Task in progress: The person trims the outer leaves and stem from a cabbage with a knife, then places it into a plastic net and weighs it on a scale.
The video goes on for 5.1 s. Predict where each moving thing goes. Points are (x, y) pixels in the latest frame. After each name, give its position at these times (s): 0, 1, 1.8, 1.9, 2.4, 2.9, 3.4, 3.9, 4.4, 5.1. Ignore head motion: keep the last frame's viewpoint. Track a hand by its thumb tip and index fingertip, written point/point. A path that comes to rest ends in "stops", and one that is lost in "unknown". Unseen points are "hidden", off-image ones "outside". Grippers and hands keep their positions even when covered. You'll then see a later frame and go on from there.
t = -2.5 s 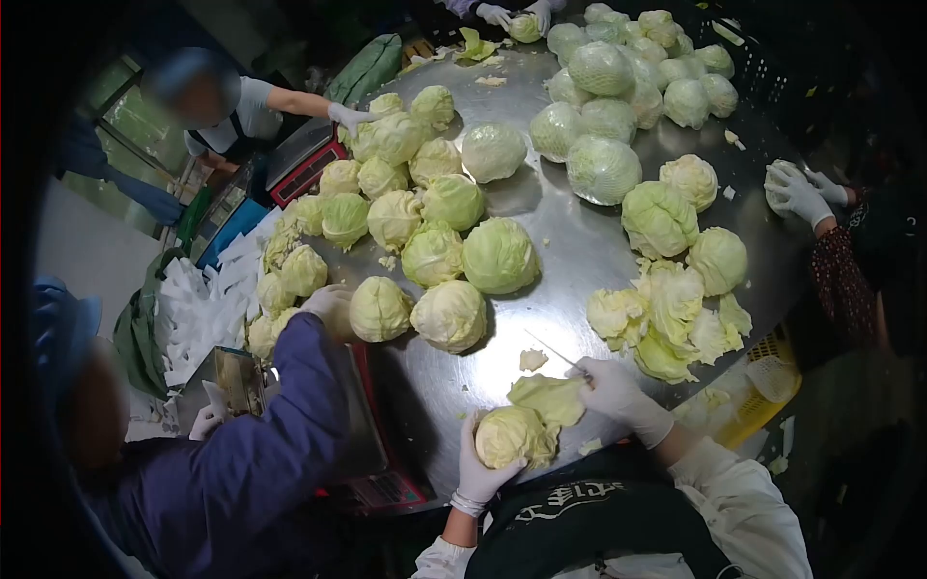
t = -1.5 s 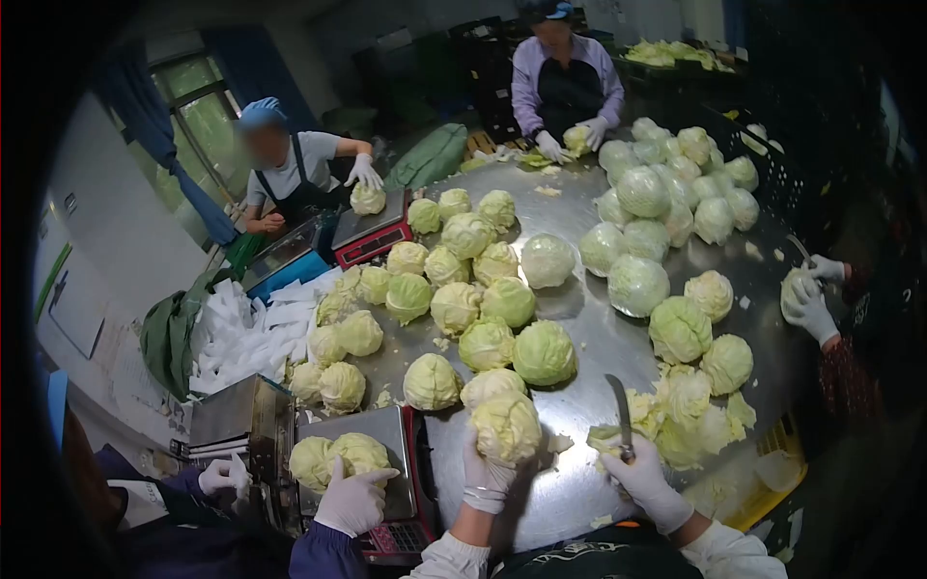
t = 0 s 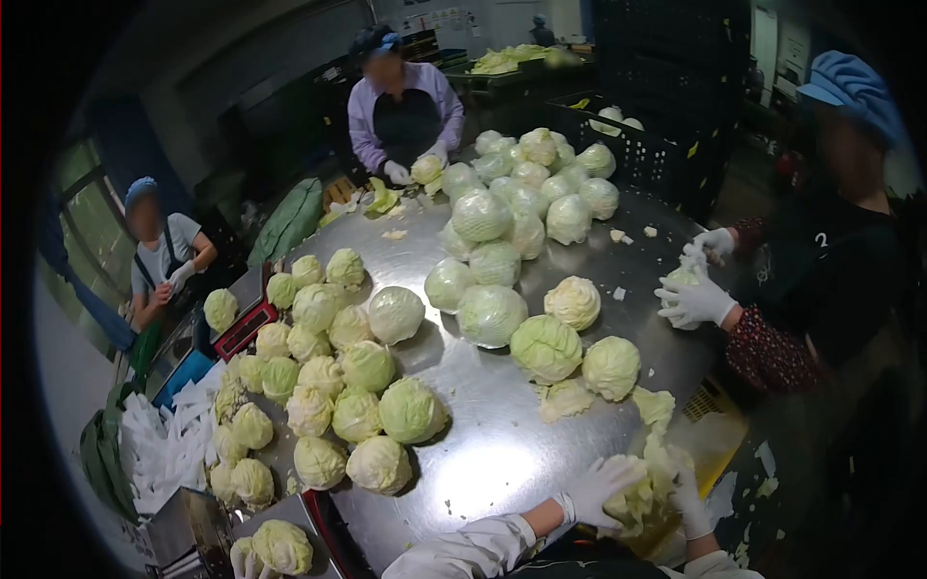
curved knife with wooden handle: hidden (540, 515) (490, 530) (495, 533) (478, 514) (433, 530) (460, 536) (497, 452) (485, 483) (466, 530)
pale green-yellow cabbage: (611, 368) (471, 490) (458, 534) (461, 534) (453, 538) (440, 553) (460, 546) (463, 549) (444, 542) (463, 530)
left hand: (621, 514)/(636, 461) (451, 495)/(456, 475) (466, 534)/(430, 522) (467, 532)/(432, 521) (456, 540)/(423, 525) (441, 565)/(395, 541) (460, 542)/(434, 533) (464, 554)/(433, 537) (442, 545)/(408, 523) (468, 537)/(428, 521)
right hand: (656, 476)/(658, 458) (536, 532)/(519, 528) (505, 546)/(503, 531) (509, 550)/(509, 536) (498, 533)/(503, 526) (457, 546)/(443, 521) (487, 546)/(475, 519) (506, 462)/(502, 453) (483, 521)/(477, 491) (494, 540)/(481, 513)

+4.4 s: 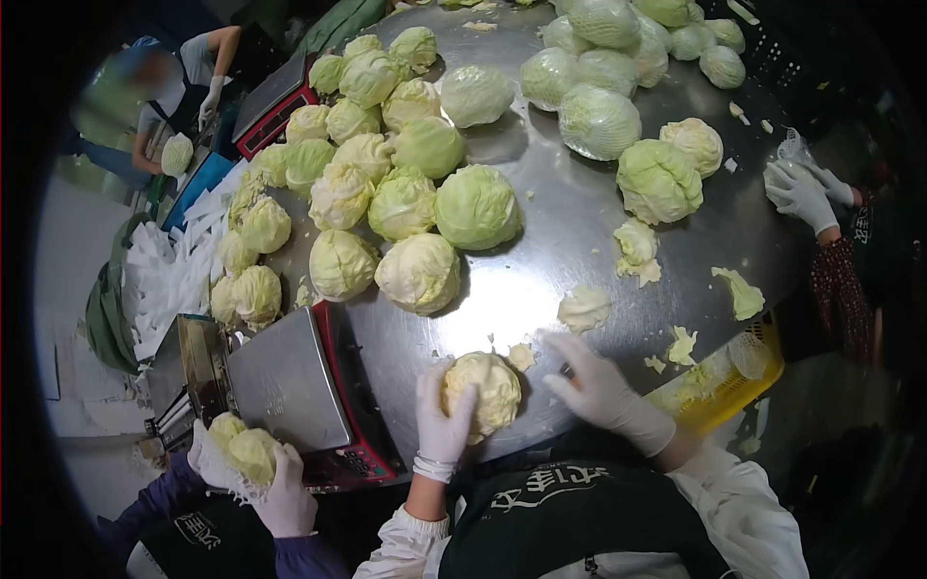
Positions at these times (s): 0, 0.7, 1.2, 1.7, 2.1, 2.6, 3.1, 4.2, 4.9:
curved knife with wooden handle: (557, 324) (523, 385) (503, 357) (555, 359) (626, 348) (587, 313) (528, 390) (668, 312) (513, 383)
pale green-yellow cabbage: (481, 392) (508, 378) (508, 377) (447, 386) (516, 388) (550, 387) (515, 382) (500, 417) (516, 375)
left hand: (484, 400)/(445, 360) (518, 393)/(471, 362) (523, 386)/(475, 359) (435, 398)/(415, 377) (530, 420)/(484, 377) (568, 421)/(512, 361) (544, 406)/(479, 357) (505, 455)/(464, 389) (537, 395)/(487, 361)
right hand: (551, 378)/(551, 333) (554, 406)/(547, 364) (538, 372)/(528, 340) (576, 374)/(566, 354) (601, 358)/(613, 317) (598, 363)/(593, 328) (569, 417)/(557, 376) (635, 317)/(653, 278) (541, 400)/(538, 354)

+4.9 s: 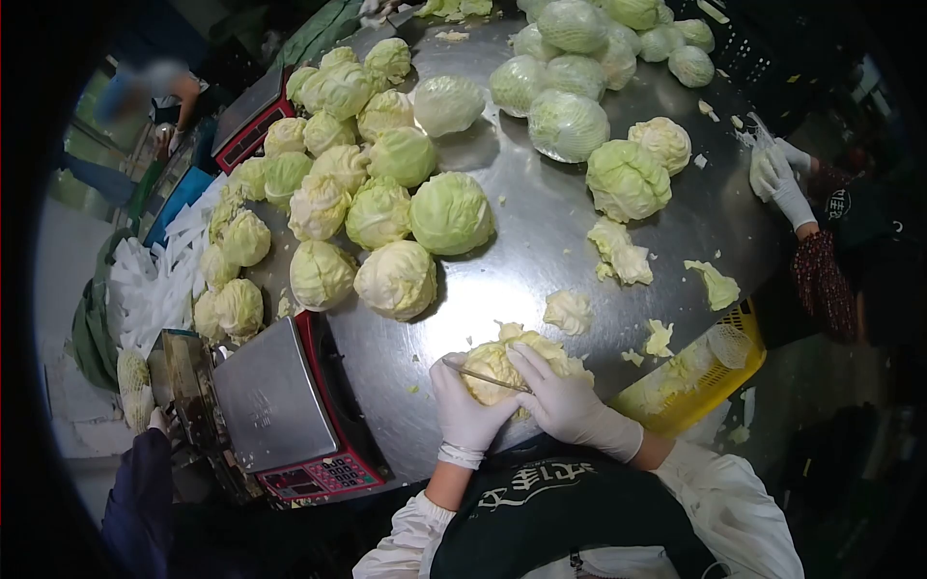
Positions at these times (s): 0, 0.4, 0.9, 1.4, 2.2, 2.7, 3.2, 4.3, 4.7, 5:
curved knife with wooden handle: (492, 381) (507, 348) (516, 286) (508, 331) (494, 365) (499, 335) (571, 300) (503, 370) (501, 365) (499, 362)
pale green-yellow cabbage: (495, 373) (501, 372) (482, 405) (458, 408) (468, 375) (476, 379) (441, 396) (480, 382) (463, 386) (489, 409)
left hand: (518, 392)/(466, 362) (524, 390)/(473, 345) (496, 434)/(449, 385) (468, 427)/(427, 396) (485, 390)/(436, 360) (451, 404)/(454, 356) (413, 385)/(459, 360) (443, 384)/(469, 358) (412, 385)/(473, 363) (428, 390)/(488, 370)
right hand: (521, 396)/(515, 352) (514, 364)/(509, 323) (519, 328)/(528, 296) (525, 361)/(516, 347) (507, 395)/(494, 356) (515, 387)/(514, 328) (551, 349)/(552, 319) (503, 393)/(497, 362) (540, 364)/(538, 305) (504, 410)/(487, 357)

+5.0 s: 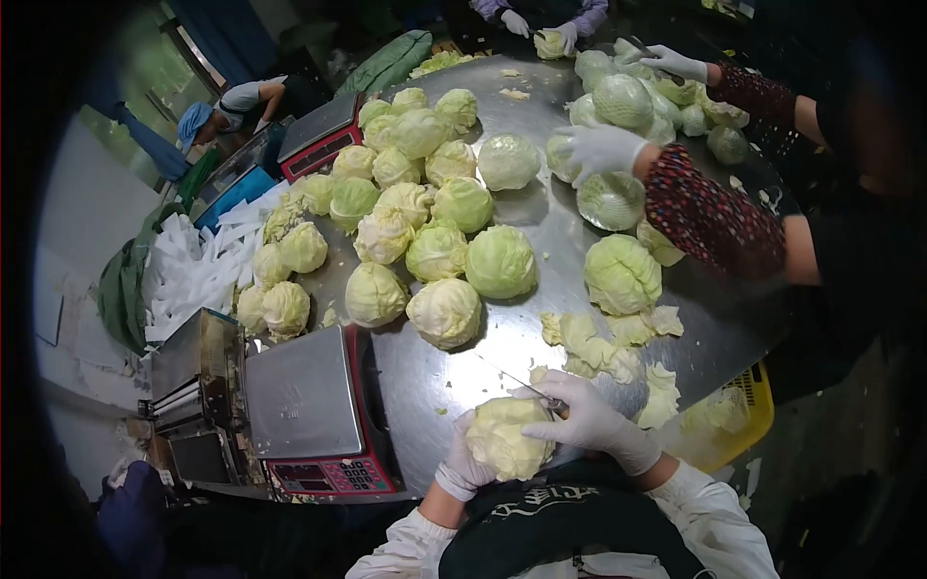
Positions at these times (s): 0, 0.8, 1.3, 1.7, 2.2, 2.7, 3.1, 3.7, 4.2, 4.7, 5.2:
curved knife with wooden handle: (530, 388) (582, 345) (516, 400) (533, 413) (611, 398) (636, 420) (651, 433) (552, 391) (653, 384) (549, 418) (537, 396)
pale green-yellow cabbage: (510, 436) (474, 380) (498, 406) (512, 431) (435, 265) (415, 196) stops
large green cabbage: (623, 274) (623, 274) (623, 274) (623, 274) (623, 274) (627, 272) (605, 283) (451, 427) (464, 435) (500, 409) (505, 402)
left hand: (462, 406)/(516, 399) (421, 374)/(475, 352) (497, 441)/(496, 355) (484, 443)/(517, 389) (439, 263)/(407, 236) (621, 298)/(602, 224) (614, 299)/(588, 251) (411, 442)/(434, 408) (447, 436)/(442, 423) (487, 425)/(462, 406) (496, 398)/(474, 380)
right hand: (528, 429)/(520, 383) (558, 389)/(558, 375) (538, 423)/(525, 384) (533, 449)/(526, 414) (589, 443)/(603, 436) (638, 442)/(654, 434) (637, 460)/(645, 443) (543, 419)/(532, 390) (631, 407)/(634, 385) (544, 435)/(544, 413) (563, 429)/(565, 403)

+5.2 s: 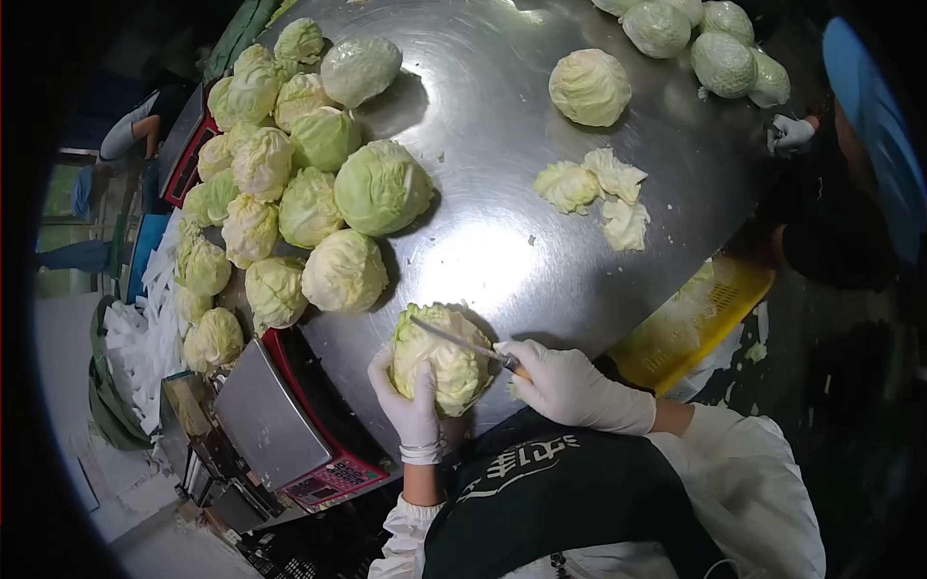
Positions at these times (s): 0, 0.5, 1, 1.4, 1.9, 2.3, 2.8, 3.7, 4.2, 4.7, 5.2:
curved knife with wooden handle: (471, 346) (460, 331) (462, 319) (472, 334) (455, 346) (441, 354) (572, 228) (473, 351) (490, 258) (450, 359) (503, 294)
large green cabbage: (442, 358) (442, 354) (445, 379) (470, 357) (442, 379) (444, 382) (419, 389) (470, 363) (489, 376) (460, 384) (446, 417)
torn green cabbage leaf: hidden hidden hidden hidden (527, 226) (563, 197) (563, 197) (563, 197) (563, 197) hidden hidden
green cabbage leaf: hidden hidden hidden hidden hidden hidden (558, 292) (593, 271) stops
pale cupped cabbage leaf: hidden hidden hidden hidden hidden hidden hidden hidden (472, 279) (533, 180) (533, 180)
left hand: (426, 363)/(395, 347) (427, 361)/(396, 348) (438, 409)/(390, 364) (492, 359)/(426, 344) (432, 406)/(388, 362) (443, 397)/(400, 383) (394, 410)/(388, 371) (506, 388)/(422, 345) (517, 406)/(434, 359) (493, 413)/(415, 384) (468, 450)/(404, 412)
right hand: (517, 378)/(509, 343) (507, 361)/(509, 342) (484, 353)/(474, 338) (512, 350)/(493, 303) (550, 230)/(554, 209) (475, 406)/(470, 338) (586, 277)/(586, 241) (521, 373)/(503, 327) (518, 284)/(509, 264) (483, 407)/(477, 341) (531, 333)/(527, 284)

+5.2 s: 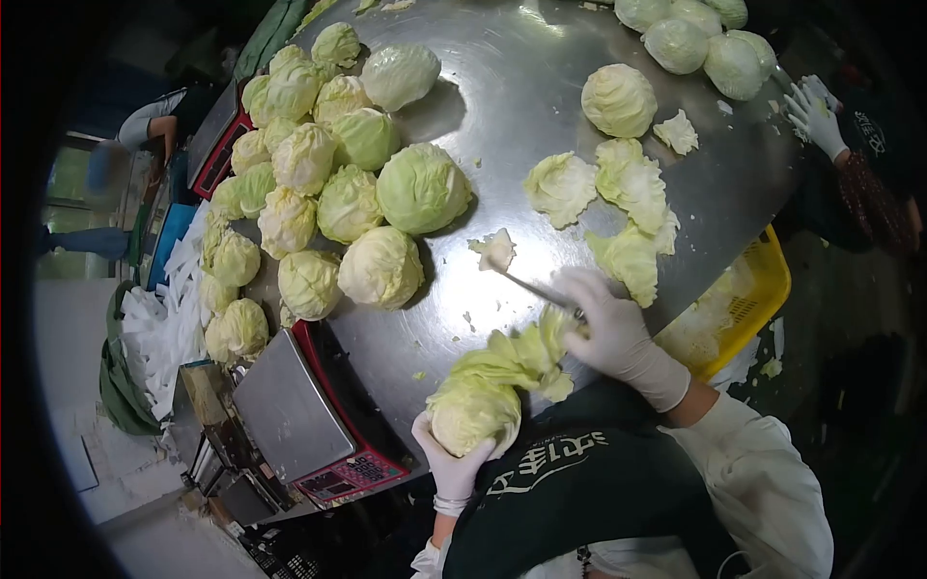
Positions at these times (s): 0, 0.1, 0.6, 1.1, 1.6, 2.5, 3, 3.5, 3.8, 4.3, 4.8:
curved knife with wooden handle: (539, 292) (536, 349) (661, 248) (511, 320) (611, 333) (704, 324) (630, 324) (567, 281) (593, 282) (612, 284) (619, 233)
large green cabbage: (475, 413) (482, 407) (485, 395) (482, 362) (297, 230) (305, 246) stops
small pale cabbage: (618, 100) (618, 100) (618, 100) (618, 100) (618, 100) (605, 108) (515, 296) (532, 319) (570, 300) (593, 290) (586, 312)
green outer cabbage leaf: (524, 355) (518, 366) (633, 279) (639, 288) (646, 297) (646, 297) (646, 297) (646, 297) (646, 297) (646, 297) hidden
left hand: (497, 444)/(434, 405) (505, 439)/(441, 405) (494, 422)/(434, 366) (418, 359)/(469, 335) (300, 243)/(251, 233) (623, 105)/(575, 69) (515, 302)/(481, 253) (545, 352)/(493, 300) (596, 332)/(540, 276) (618, 308)/(576, 261) (596, 328)/(561, 286)
right hand: (564, 331)/(562, 283) (524, 379)/(518, 319) (659, 280)/(658, 253) (536, 372)/(529, 304) (595, 387)/(595, 364) (692, 359)/(693, 346) (633, 349)/(637, 346) (591, 316)/(580, 288) (620, 323)/(618, 281) (638, 327)/(641, 280) (640, 261)/(637, 271)

